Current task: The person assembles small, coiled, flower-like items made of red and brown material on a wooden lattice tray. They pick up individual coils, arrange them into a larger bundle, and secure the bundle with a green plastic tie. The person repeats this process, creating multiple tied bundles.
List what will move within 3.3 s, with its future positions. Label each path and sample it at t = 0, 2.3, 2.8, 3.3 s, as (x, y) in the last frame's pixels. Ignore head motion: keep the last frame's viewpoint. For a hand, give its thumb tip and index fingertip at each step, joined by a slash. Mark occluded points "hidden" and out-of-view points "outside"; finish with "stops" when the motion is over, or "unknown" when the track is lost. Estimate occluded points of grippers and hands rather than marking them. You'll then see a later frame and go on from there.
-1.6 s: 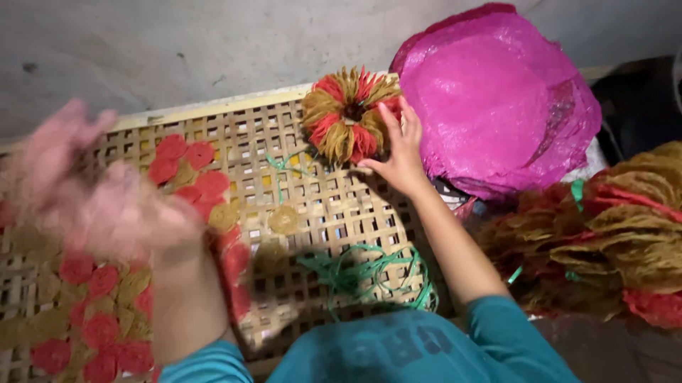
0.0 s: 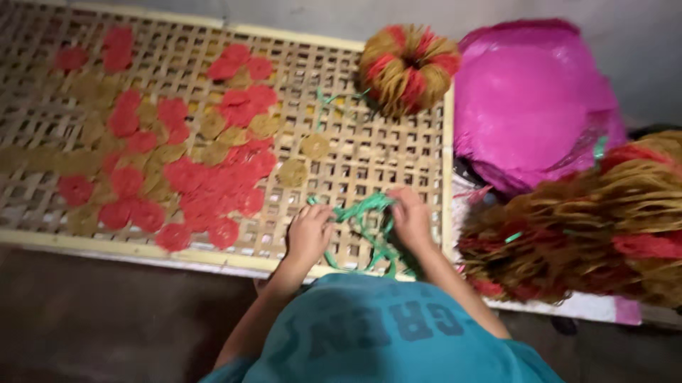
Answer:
long green plastic tie: (375, 218) hidden (408, 179) hidden
green plastic tie: (343, 216) (356, 198) (352, 204) (369, 209)
tangle of green plastic ties: (382, 243) (445, 229) stops
left hand: (329, 224)/(330, 214) (339, 143)/(347, 138) (324, 211)/(320, 207) (302, 163)/(314, 164)

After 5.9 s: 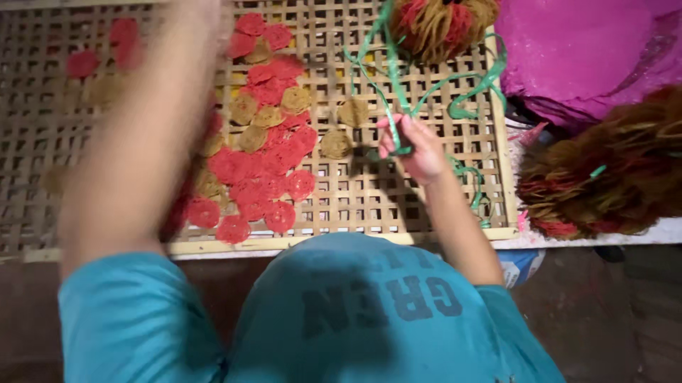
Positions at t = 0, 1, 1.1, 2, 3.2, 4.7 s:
green plastic tie: (392, 90) (548, 150) (577, 134) (363, 184) (307, 163) (284, 180)
left hand: (303, 39)/(310, 51) (135, 127)/(133, 119) (291, 133)/(298, 132) (344, 197)/(353, 211) (288, 186)/(298, 189) (258, 153)/(263, 153)
right hand: (403, 119)/(382, 130) (630, 168)/(596, 171) (544, 140)/(517, 147) (436, 204)/(420, 206) (309, 175)/(295, 177) (319, 207)/(311, 202)

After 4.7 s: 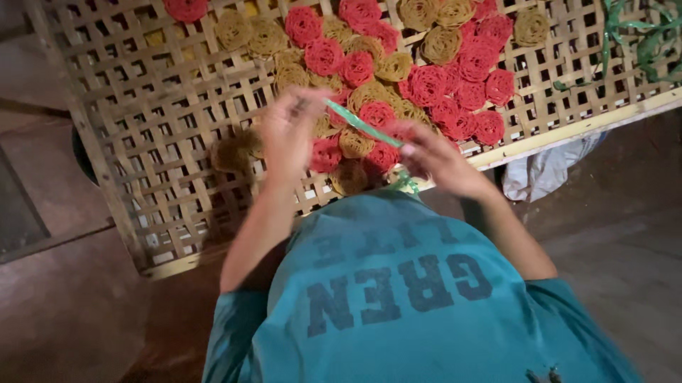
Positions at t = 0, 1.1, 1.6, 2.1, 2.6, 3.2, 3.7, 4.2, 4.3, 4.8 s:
long green plastic tie: (610, 27) (610, 27) (610, 27) (610, 27) (610, 27) outside outside outside outside outside
green plastic tie: (362, 126) (353, 110) (402, 132) (379, 125) (472, 36) outside stops
left hand: (322, 99)/(327, 97) (184, 164)/(185, 164) (399, 151)/(402, 133) (372, 111)/(375, 107) (331, 102)/(330, 90) (441, 67)/(443, 54) outside outside outside (450, 42)/(457, 60)
right hand: (407, 149)/(395, 145) (512, 49)/(475, 54) (413, 150)/(415, 179) (422, 136)/(414, 151) outside outside (495, 52)/(482, 53) (547, 38)/(528, 35) (547, 38)/(532, 36) (493, 42)/(491, 24)

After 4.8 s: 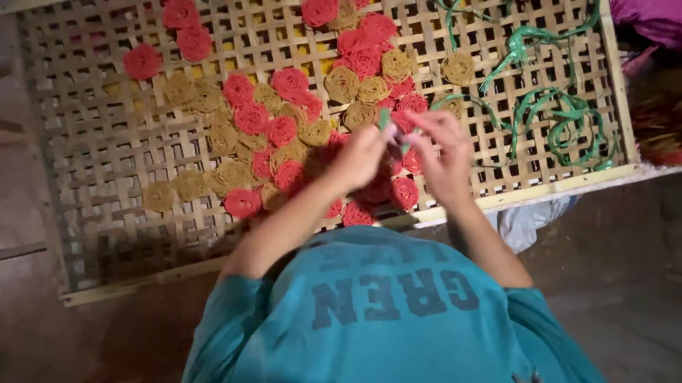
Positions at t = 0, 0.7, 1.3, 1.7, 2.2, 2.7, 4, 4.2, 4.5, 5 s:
long green plastic tie: (426, 110) (392, 144) (457, 95) (448, 98) (458, 103) (439, 111) (460, 89) (448, 98) (462, 91) (481, 90)
brown coil: (341, 84) (326, 85) (364, 129) (363, 137) (369, 138) (380, 161) (413, 163) (438, 160) (431, 161) hidden
brown coil: (360, 117) (360, 117) (360, 117) (360, 117) (360, 117) (360, 117) (360, 117) (360, 117) (360, 117) (370, 126)
left hand: (387, 127)/(395, 143) (318, 93)/(305, 67) (352, 130)/(353, 116) (359, 137)/(362, 123) (363, 141)/(361, 126) (371, 160)/(373, 155) (397, 154)/(396, 152) (400, 148)/(398, 147) (408, 141)/(406, 133) (354, 123)/(367, 120)
right hand: (417, 138)/(414, 123) (519, 103)/(498, 109) (388, 127)/(389, 120) (383, 144)/(377, 132) (381, 151)/(375, 135) (389, 159)/(378, 145) (431, 165)/(429, 157) (452, 162)/(446, 149) (432, 144)/(426, 148) (406, 138)/(406, 133)

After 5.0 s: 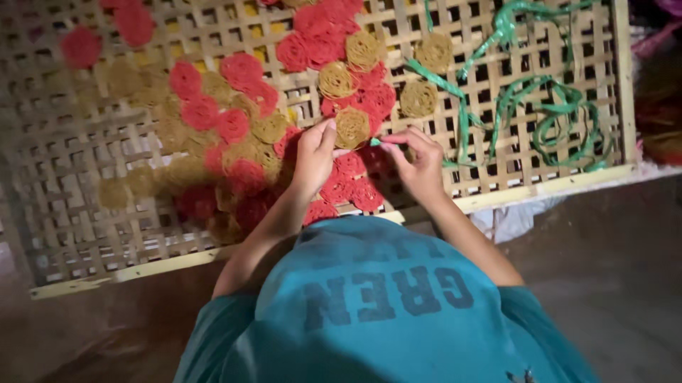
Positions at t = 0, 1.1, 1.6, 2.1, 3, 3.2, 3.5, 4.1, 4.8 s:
long green plastic tie: (461, 122) (456, 117) (455, 116) (451, 116) (443, 106) (444, 109) (450, 112) (453, 123) (460, 121)
brown coil: (351, 128) (364, 130) (362, 132) (362, 135) (388, 140) (394, 150) (397, 147) hidden hidden
brown coil: (337, 80) (337, 80) (337, 80) (337, 80) (337, 80) (337, 80) (336, 79) (361, 121) (373, 124)
left hand: (332, 124)/(347, 119) (359, 142)/(363, 135) (361, 144)/(364, 138) (363, 146)/(364, 140) (385, 143)/(391, 140) (401, 145)/(406, 141) (335, 95)/(344, 68) (344, 127)/(348, 120) (357, 130)/(358, 121)
right hand: (388, 144)/(388, 139) (377, 146)/(381, 141) (377, 149)/(381, 144) (381, 156)/(378, 148) (425, 149)/(422, 144) (421, 148)/(419, 135) (415, 140)/(412, 134) (384, 136)/(386, 133) (385, 134)/(386, 136)

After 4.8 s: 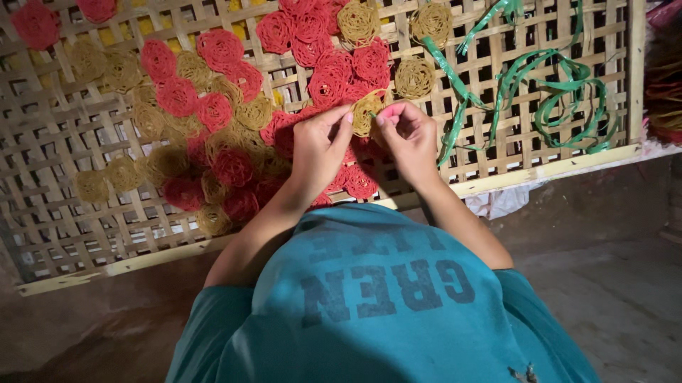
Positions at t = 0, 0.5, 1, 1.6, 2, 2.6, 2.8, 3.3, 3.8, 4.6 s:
long green plastic tie: (461, 103) (465, 102) (458, 100) (460, 91) (464, 88) (455, 82) (452, 90) (449, 95) (446, 96) (451, 92)
brown coil: (368, 113) (375, 119) (380, 138) (391, 144) (406, 142) (402, 146) hidden hidden hidden (402, 132)
brown coil: (415, 78) (415, 78) (415, 78) (415, 78) (421, 75) (396, 87) (394, 90) (400, 104) (401, 116) (402, 132)
left hand: (351, 114)/(352, 104) (357, 125)/(366, 113) (369, 137)/(377, 129) (386, 126)/(380, 119) (420, 86)/(419, 53) (389, 100)/(390, 77) (389, 108)/(387, 80) (388, 103)/(392, 100) (411, 121)/(415, 117) (432, 39)/outside
right hand: (380, 118)/(382, 120) (380, 122)/(383, 123) (381, 142)/(393, 111) (418, 142)/(411, 128) (439, 121)/(438, 119) (411, 102)/(414, 103) (402, 104)/(406, 103) (403, 112)/(415, 101) (424, 133)/(421, 123) (416, 117)/(417, 114)

